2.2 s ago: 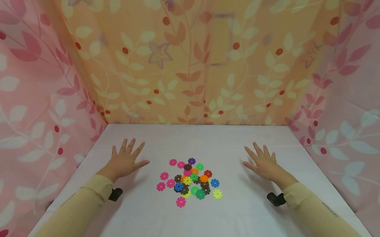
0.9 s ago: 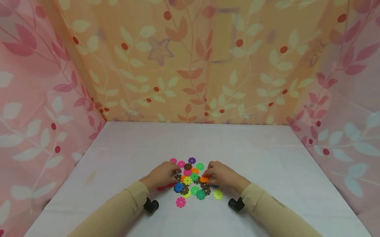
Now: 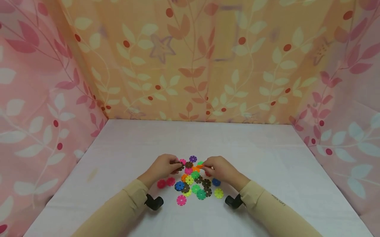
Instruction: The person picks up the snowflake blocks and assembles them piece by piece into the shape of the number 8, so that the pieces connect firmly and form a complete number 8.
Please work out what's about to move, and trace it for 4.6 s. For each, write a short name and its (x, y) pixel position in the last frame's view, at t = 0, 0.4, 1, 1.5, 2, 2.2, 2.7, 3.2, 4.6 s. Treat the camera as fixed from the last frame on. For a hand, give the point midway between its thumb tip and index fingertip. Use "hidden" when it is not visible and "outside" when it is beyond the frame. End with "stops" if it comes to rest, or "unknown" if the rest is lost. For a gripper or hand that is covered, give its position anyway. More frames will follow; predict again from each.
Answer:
brown snowflake block: (180, 167) (188, 166) (189, 170) (189, 171) (190, 173) (187, 171) (186, 172) (189, 170) (190, 169)
orange snowflake block: (201, 167) (197, 165) (196, 168) (195, 168) (195, 167) (191, 167) (189, 165) (187, 164) (186, 163)
left hand: (180, 168) (187, 164) (188, 169) (190, 170) (190, 174) (187, 174) (186, 173) (188, 171) (189, 172)
right hand: (202, 172) (197, 168) (196, 171) (196, 172) (198, 167) (197, 171) (194, 177) (197, 175) (198, 176)

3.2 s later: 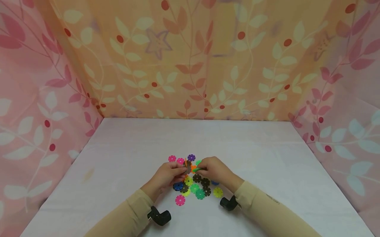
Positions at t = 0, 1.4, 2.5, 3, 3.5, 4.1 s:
brown snowflake block: (188, 169) (188, 169) (189, 168) (184, 171) (184, 179) (186, 182)
orange snowflake block: (186, 163) (185, 162) (185, 161) (181, 162) (185, 167) (190, 173)
green snowflake block: (198, 170) (196, 171) (194, 169) (189, 176) (185, 185) (188, 188)
right hand: (195, 175) (196, 176) (196, 174) (202, 165) (206, 173) (199, 170)

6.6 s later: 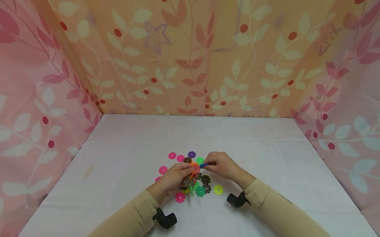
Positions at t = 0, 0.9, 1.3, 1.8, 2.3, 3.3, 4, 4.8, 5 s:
green snowflake block: (191, 189) (185, 187) (185, 187) (183, 188) (185, 188) (193, 191) (194, 192) (197, 191) (197, 190)
red snowflake block: (195, 169) (193, 168) (193, 168) (192, 170) (192, 170) (190, 173) (190, 175) hidden hidden
blue snowflake block: (203, 165) (201, 167) (200, 167) (198, 167) (198, 167) (194, 165) (196, 166) hidden hidden
brown snowflake block: (205, 179) (205, 179) (205, 179) (205, 179) (205, 179) (205, 179) (202, 160) stops
right hand: (202, 169) (200, 170) (199, 169) (198, 171) (198, 171) (205, 182) (201, 160) stops

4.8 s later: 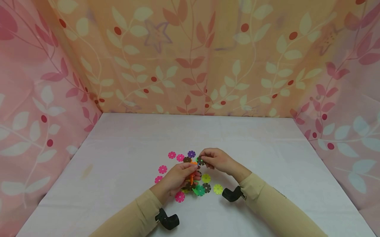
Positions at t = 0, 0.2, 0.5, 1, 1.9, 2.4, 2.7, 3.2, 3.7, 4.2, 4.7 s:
brown snowflake block: (191, 186) (191, 185) (191, 185) (191, 185) (186, 185) hidden hidden hidden (196, 175) (195, 176) (193, 178)
orange snowflake block: (192, 179) (192, 179) (192, 179) (192, 178) (192, 180) (191, 176) (191, 176) (194, 168) (193, 168) (193, 167) (196, 169)
green snowflake block: (197, 190) (197, 189) (197, 188) (197, 188) (187, 192) (188, 190) (185, 190) (191, 183) (194, 181) (195, 184) (193, 186)
blue snowflake block: hidden hidden hidden (196, 164) (201, 171) stops
left hand: (198, 168) (198, 168) (197, 166) (196, 165) (194, 166) (193, 175) (191, 176) (192, 170) (193, 170) (194, 169) (197, 171)
right hand: (199, 160) (199, 161) (199, 160) (201, 157) (202, 165) (204, 166) (203, 167) (201, 165) (199, 168) (198, 168) (200, 164)

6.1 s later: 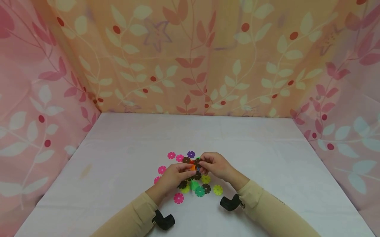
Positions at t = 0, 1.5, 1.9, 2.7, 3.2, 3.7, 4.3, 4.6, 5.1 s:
orange snowflake block: (193, 168) (196, 170) (196, 176) (185, 174) (187, 175) stops
red snowflake block: hidden hidden hidden (194, 169) (207, 161) (205, 158) (205, 160) hidden hidden
blue snowflake block: hidden hidden hidden hidden (204, 161) (199, 160) (198, 160) (195, 163) (196, 164)
brown snowflake block: (198, 163) (198, 165) (195, 165) (186, 168) (188, 169) (190, 167) stops
left hand: (196, 171) (199, 173) (197, 172) (186, 169) (188, 170) (190, 168) stops

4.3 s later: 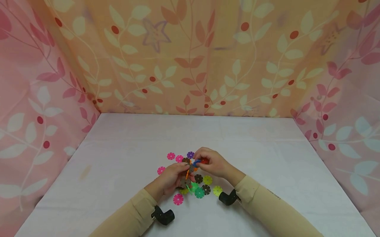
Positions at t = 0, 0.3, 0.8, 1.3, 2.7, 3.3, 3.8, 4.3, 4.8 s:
red snowflake block: (204, 161) hidden hidden hidden (210, 169) (208, 172) (206, 174) (206, 174) hidden
blue snowflake block: (197, 161) (195, 163) (195, 165) (195, 167) (205, 164) hidden hidden hidden hidden
yellow snowflake block: (207, 180) (207, 180) (207, 180) (207, 180) (207, 180) (208, 180) (198, 166) (197, 169) (196, 172)
right hand: (195, 165) (194, 166) (196, 167) (197, 170) (206, 164) (207, 182) (198, 169) (197, 173) (198, 174)

